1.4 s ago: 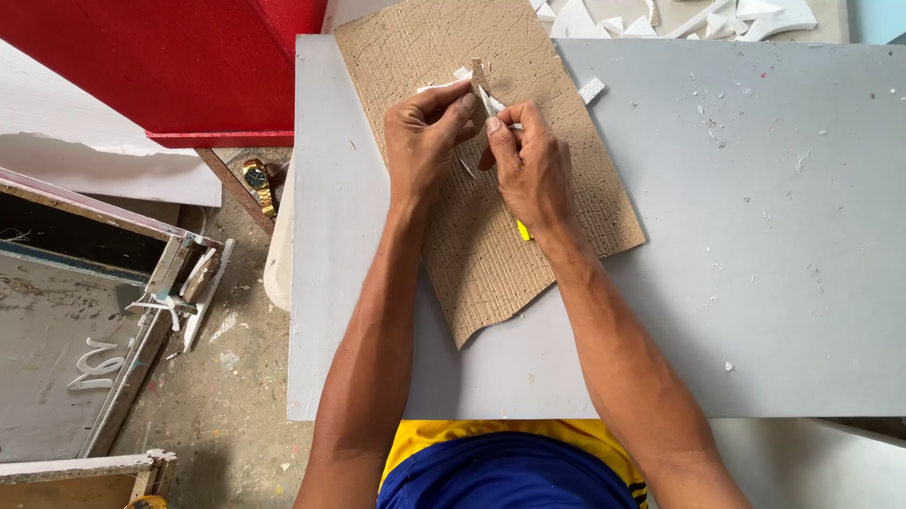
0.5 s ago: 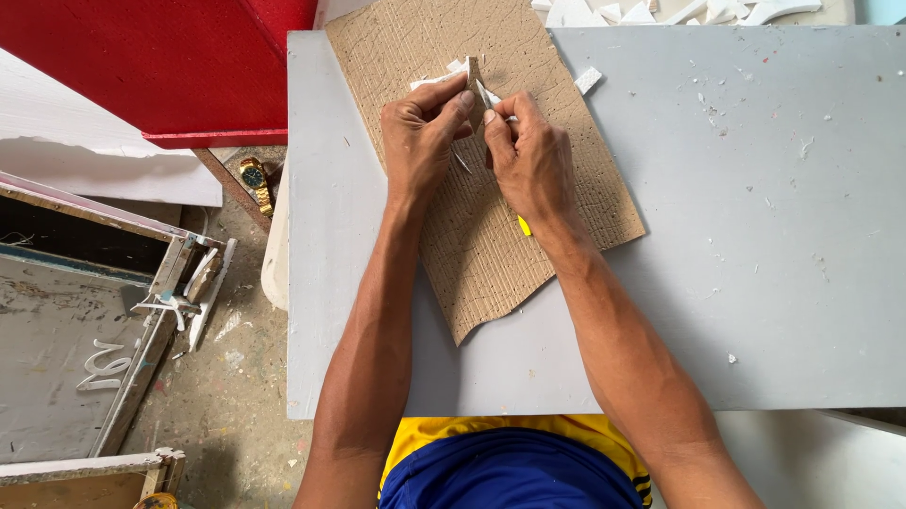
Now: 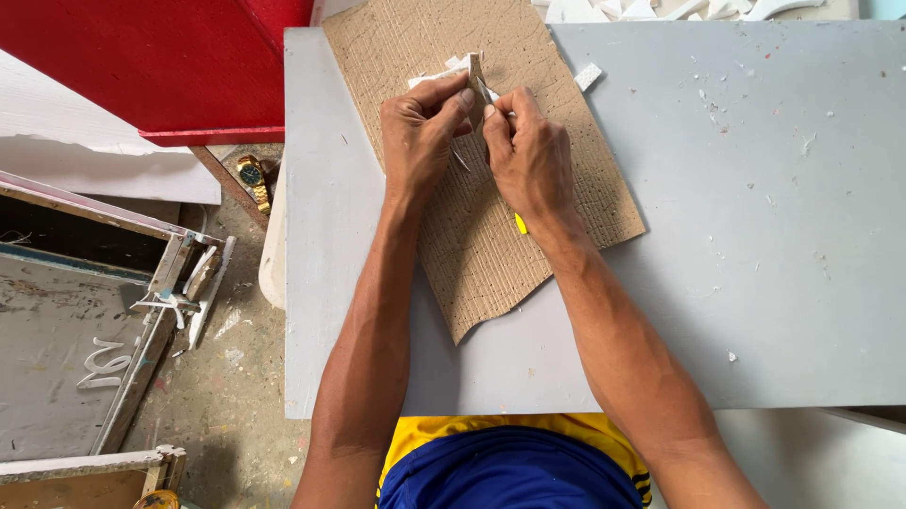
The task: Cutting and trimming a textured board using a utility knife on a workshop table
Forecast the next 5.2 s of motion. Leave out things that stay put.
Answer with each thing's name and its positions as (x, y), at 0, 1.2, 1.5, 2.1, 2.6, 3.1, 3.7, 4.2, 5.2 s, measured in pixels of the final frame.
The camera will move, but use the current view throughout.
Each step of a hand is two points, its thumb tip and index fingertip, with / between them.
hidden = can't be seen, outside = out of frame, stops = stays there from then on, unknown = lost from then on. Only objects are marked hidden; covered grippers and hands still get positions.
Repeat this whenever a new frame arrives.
yellow utility knife: (501, 156) (502, 182) (575, 139) (492, 130) (483, 143) (482, 147) (482, 151) stops
small curved brown-and-white board piece: (474, 81) (457, 73) (451, 70) stops
left hand: (471, 93)/(471, 74) (454, 83)/(446, 62) (450, 80)/(438, 59) (443, 80)/(429, 58) (443, 79)/(432, 57) (443, 79)/(432, 59) (446, 81)/(439, 60) (444, 80)/(437, 60) (443, 79)/(431, 59)
right hand: (491, 110)/(495, 124) (480, 133)/(478, 153) (602, 71)/(575, 67) (479, 133)/(487, 95) (467, 129)/(473, 89) (466, 130)/(468, 91) (464, 133)/(473, 96) (465, 137)/(474, 100) (463, 141)/(472, 102)

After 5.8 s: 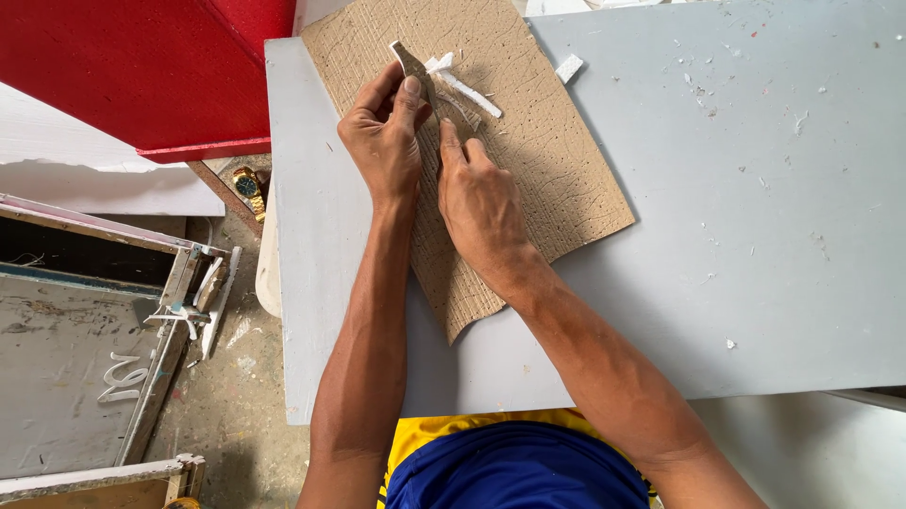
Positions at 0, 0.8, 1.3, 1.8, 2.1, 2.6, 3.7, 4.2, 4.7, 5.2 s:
yellow utility knife: (457, 164) (502, 110) (513, 109) (563, 93) (534, 114) (534, 126) (486, 168) stops
small curved brown-and-white board piece: (418, 75) (460, 89) (468, 98) (461, 89) (461, 114) (442, 98) (429, 89) stops
left hand: (412, 81)/(401, 63) (452, 102)/(451, 84) (464, 109)/(465, 92) (455, 96)/(457, 76) (462, 106)/(452, 59) (439, 91)/(455, 71) (428, 84)/(427, 61) stops
right hand: (443, 159)/(447, 120) (451, 127)/(472, 113) (479, 109)/(476, 114) (526, 85)/(527, 113) (484, 122)/(484, 114) (518, 89)/(521, 62) (462, 130)/(463, 144) stops

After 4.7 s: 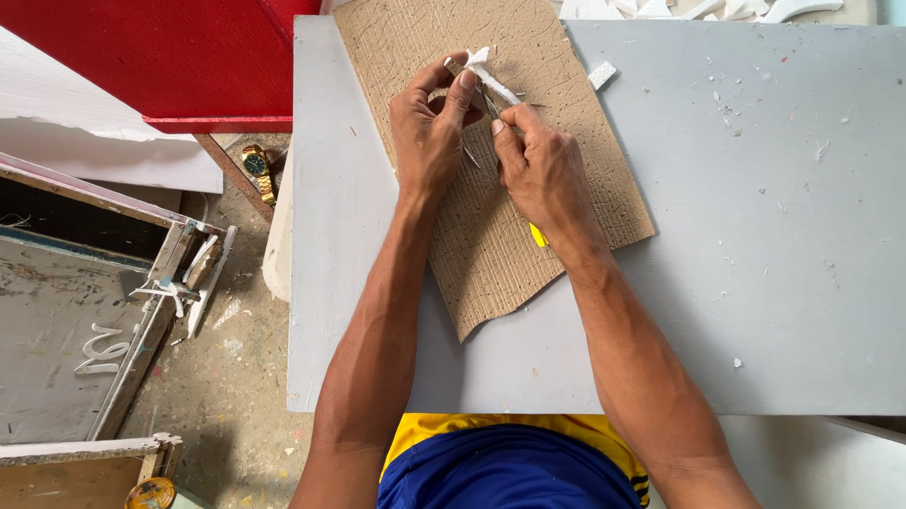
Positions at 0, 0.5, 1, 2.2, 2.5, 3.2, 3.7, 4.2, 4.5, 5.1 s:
left hand: (471, 76)/(469, 56) (470, 77)/(465, 56) (469, 78)/(463, 58) (468, 72)/(462, 58) (466, 73)/(460, 59) (464, 74)/(455, 58) (452, 71)/(450, 51) (463, 73)/(464, 57) stops
right hand: (495, 124)/(496, 139) (494, 122)/(497, 138) (490, 119)/(490, 139) (493, 117)/(501, 145) (485, 119)/(492, 132) (486, 129)/(495, 137) (511, 110)/(497, 127) (509, 114)/(494, 137) (493, 114)/(487, 142) (491, 113)/(493, 143)

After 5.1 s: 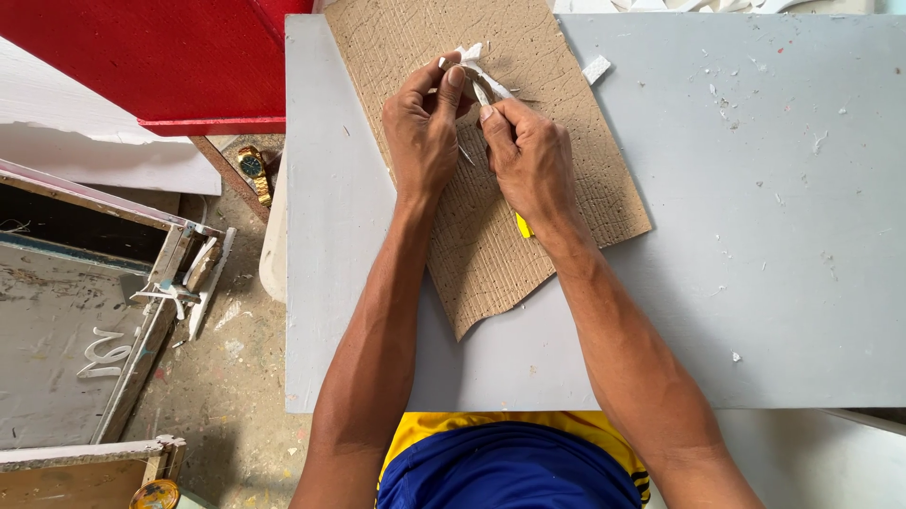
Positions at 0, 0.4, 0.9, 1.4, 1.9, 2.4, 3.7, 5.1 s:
yellow utility knife: (501, 161) (498, 159) (496, 159) (502, 164) (499, 149) (494, 151) (540, 129) (515, 157)
small curved brown-and-white board piece: (466, 79) (463, 79) (462, 81) (462, 77) (463, 78) (463, 80) (477, 88) (487, 65)
left hand: (458, 72)/(457, 54) (460, 75)/(457, 56) (460, 80)/(456, 62) (456, 72)/(453, 58) (459, 72)/(455, 59) (458, 74)/(454, 59) (466, 76)/(466, 47) (479, 81)/(479, 60)
right hand: (483, 108)/(486, 139) (481, 107)/(484, 136) (480, 109)/(485, 139) (483, 118)/(489, 150) (482, 114)/(486, 117) (480, 118)/(484, 129) (522, 84)/(507, 102) (500, 109)/(492, 126)

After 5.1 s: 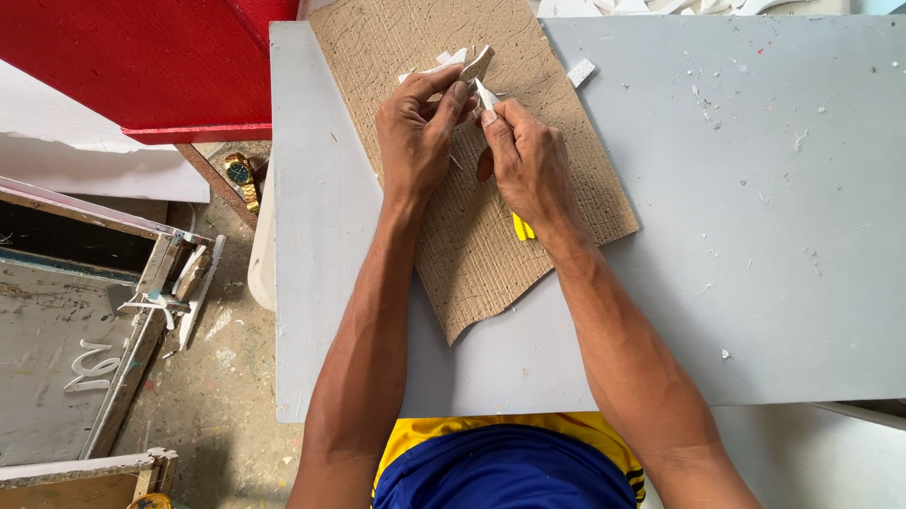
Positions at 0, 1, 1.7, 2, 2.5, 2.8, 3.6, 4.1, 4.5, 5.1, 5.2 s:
yellow utility knife: (503, 161) (497, 161) (495, 162) (501, 159) (496, 157) (484, 158) (481, 155) (478, 159) (484, 155) (480, 146) (476, 144)
small curved brown-and-white board piece: (473, 71) (472, 74) (471, 71) (469, 68) (448, 59) (448, 56) (456, 57) (453, 56) (455, 54) (442, 55) (443, 56)
left hand: (464, 87)/(465, 66) (467, 93)/(465, 72) (463, 90)/(458, 69) (460, 88)/(458, 68) (436, 86)/(439, 57) (441, 86)/(438, 55) (449, 84)/(445, 54) (445, 81)/(442, 55) (448, 80)/(447, 60) (436, 77)/(435, 64) (437, 77)/(437, 66)
right hand: (486, 114)/(479, 131) (482, 112)/(486, 137) (479, 114)/(483, 140) (488, 110)/(476, 127) (488, 117)/(467, 119) (468, 115)/(462, 121) (470, 110)/(469, 123) (464, 116)/(467, 138) (468, 113)/(468, 128) (465, 118)/(473, 101) (463, 118)/(469, 94)

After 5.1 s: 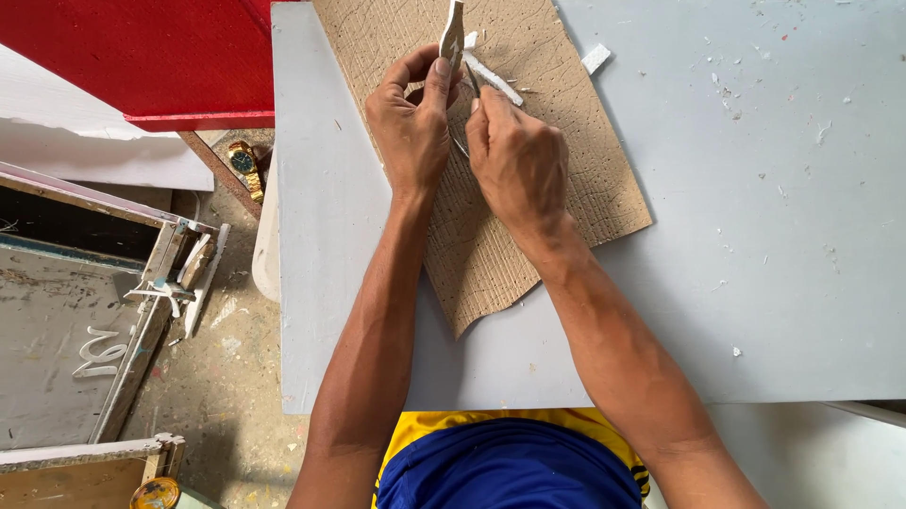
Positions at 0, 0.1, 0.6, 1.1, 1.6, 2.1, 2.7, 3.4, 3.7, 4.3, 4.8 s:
yellow utility knife: (490, 136) (485, 134) (484, 133) (484, 129) (483, 134) (483, 136) (527, 125) (541, 139) (550, 134) (558, 135) (564, 130)
small curved brown-and-white board piece: (452, 40) (453, 40) (456, 43) (458, 40) (461, 45) (462, 44) (478, 50) (476, 64) (504, 88) (507, 72) (490, 64)
left hand: (445, 63)/(444, 49) (445, 63)/(446, 51) (447, 63)/(446, 55) (448, 64)/(446, 55) (451, 67)/(450, 58) (453, 68)/(451, 58) (460, 70)/(460, 56) (476, 77)/(471, 30) (498, 95)/(498, 51) (491, 78)/(488, 59) (462, 61)/(466, 59)
right hand: (475, 106)/(483, 88) (473, 106)/(479, 81) (466, 118)/(477, 78) (464, 114)/(478, 75) (465, 121)/(475, 81) (464, 127)/(476, 85) (511, 78)/(498, 77) (516, 86)/(511, 92) (528, 79)/(524, 83) (548, 68)/(537, 78) (558, 67)/(548, 66)

